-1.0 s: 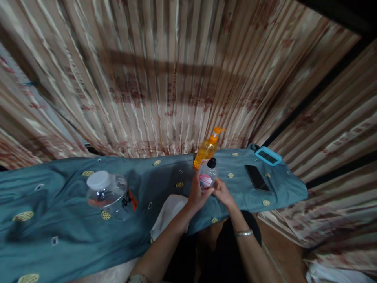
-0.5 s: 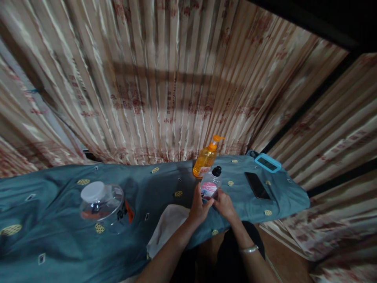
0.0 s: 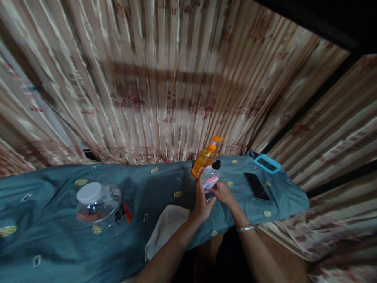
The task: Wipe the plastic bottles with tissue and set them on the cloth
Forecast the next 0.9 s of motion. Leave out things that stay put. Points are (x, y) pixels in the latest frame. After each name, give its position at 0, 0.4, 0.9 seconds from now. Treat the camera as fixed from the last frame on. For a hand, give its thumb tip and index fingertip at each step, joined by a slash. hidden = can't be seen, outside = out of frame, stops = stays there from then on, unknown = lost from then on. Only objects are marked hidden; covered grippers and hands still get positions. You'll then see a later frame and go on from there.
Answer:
left hand: (214, 199)/(201, 180) (215, 201)/(203, 181) (172, 257)/(165, 225)
right hand: (206, 187)/(208, 182) (206, 185)/(209, 181) (164, 240)/(168, 214)

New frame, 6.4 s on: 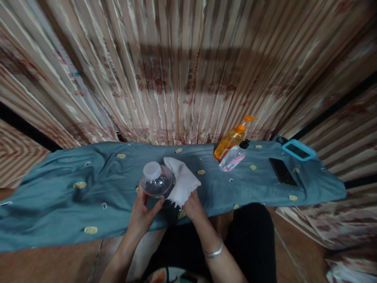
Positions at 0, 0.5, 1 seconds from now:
large clear plastic bottle with white cap: (158, 184) (139, 177) (120, 170)

